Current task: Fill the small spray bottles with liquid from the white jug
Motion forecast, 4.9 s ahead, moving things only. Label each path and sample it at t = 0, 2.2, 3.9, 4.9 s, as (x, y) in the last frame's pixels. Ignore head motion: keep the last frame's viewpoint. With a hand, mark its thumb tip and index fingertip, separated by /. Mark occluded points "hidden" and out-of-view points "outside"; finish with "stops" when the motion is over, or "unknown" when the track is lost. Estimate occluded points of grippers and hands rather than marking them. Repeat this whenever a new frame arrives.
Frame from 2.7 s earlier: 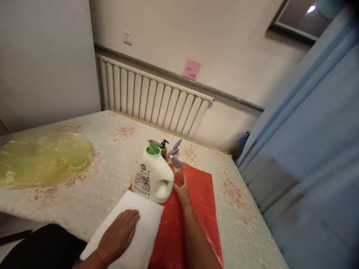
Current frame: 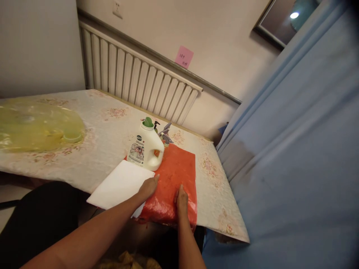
white folded cloth: (122, 187) (122, 187) (134, 222) (176, 196)
left hand: (159, 173)/(158, 185) (160, 184)/(158, 189) (125, 205)/(129, 199) (173, 189)/(176, 181)
right hand: (183, 184)/(177, 193) (179, 186)/(176, 195) (166, 220)/(169, 214) (177, 190)/(178, 180)

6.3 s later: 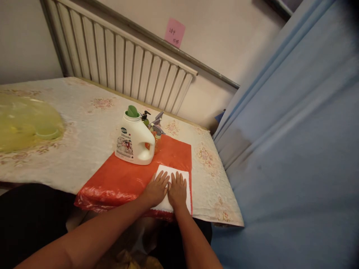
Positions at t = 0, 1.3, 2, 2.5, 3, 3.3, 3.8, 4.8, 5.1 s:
clear yellow spray bottle: (155, 140) (155, 140) hidden hidden hidden hidden hidden (160, 150) (160, 154)
gray and green spray head with tube: (158, 130) (158, 130) (158, 130) (158, 130) (158, 130) (158, 130) (158, 130) (169, 138) (170, 141)
white folded cloth: (171, 189) (175, 196) (154, 225) (99, 204) (112, 188) stops
left hand: (167, 186)/(170, 177) (178, 191)/(180, 189) (143, 216)/(145, 213) (94, 180)/(94, 179) unknown

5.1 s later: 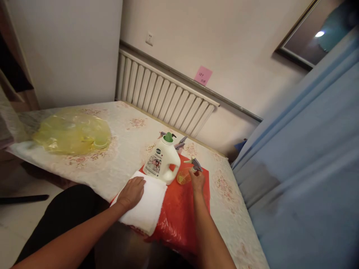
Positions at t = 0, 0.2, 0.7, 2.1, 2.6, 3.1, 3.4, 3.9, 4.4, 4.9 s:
clear yellow spray bottle: (185, 176) (185, 179) (180, 196) (172, 248) (169, 234) (172, 216) (170, 203) (159, 188) (157, 185) (154, 185)
gray and green spray head with tube: (195, 165) (196, 168) (195, 181) (192, 194) (211, 188) (220, 187) (223, 184) (190, 188) (184, 186) (178, 186)
left hand: (142, 186)/(146, 184) (142, 186)/(146, 184) (164, 201)/(165, 183) (165, 260)/(180, 234) (159, 257)/(176, 224) (160, 232)/(174, 208) (160, 217)/(173, 197) (151, 203)/(166, 185) (150, 199)/(164, 183) (149, 199)/(164, 183)

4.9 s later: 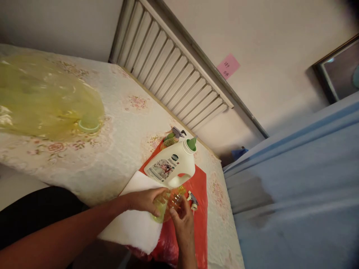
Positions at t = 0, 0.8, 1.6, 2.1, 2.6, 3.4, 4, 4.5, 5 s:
clear yellow spray bottle: (169, 204) (168, 204) (167, 203) (167, 204) (166, 207) (168, 189) (167, 175) (167, 173) (165, 171)
white jug with green spout: (173, 164) (173, 164) (173, 164) (173, 165) (174, 162) (215, 187) (209, 202) (208, 206) (206, 206)
left hand: (159, 221)/(174, 195) (162, 214)/(173, 195) (160, 213)/(172, 195) (160, 215)/(171, 196) (158, 218)/(170, 201) (162, 199)/(171, 181) (163, 186)/(167, 167) (163, 183)/(166, 165) (162, 180)/(165, 165)
right hand: (171, 207)/(176, 193) (171, 206)/(176, 193) (186, 197)/(187, 189) (181, 174)/(182, 174) (185, 169)/(185, 169) (233, 192)/(235, 196) (224, 197)/(225, 202) (220, 198)/(221, 201) (218, 199)/(219, 202)

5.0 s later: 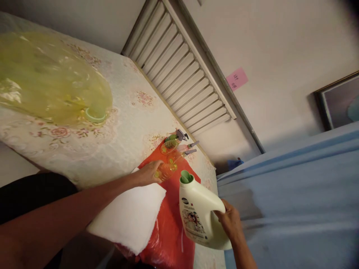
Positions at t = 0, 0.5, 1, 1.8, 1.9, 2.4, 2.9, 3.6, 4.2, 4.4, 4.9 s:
white jug with green spout: (203, 213) (201, 211) (203, 208) (204, 207) stops
right hand: (214, 208)/(215, 210) (213, 204)/(213, 206) (212, 199)/(211, 200) (214, 197)/(214, 201) stops

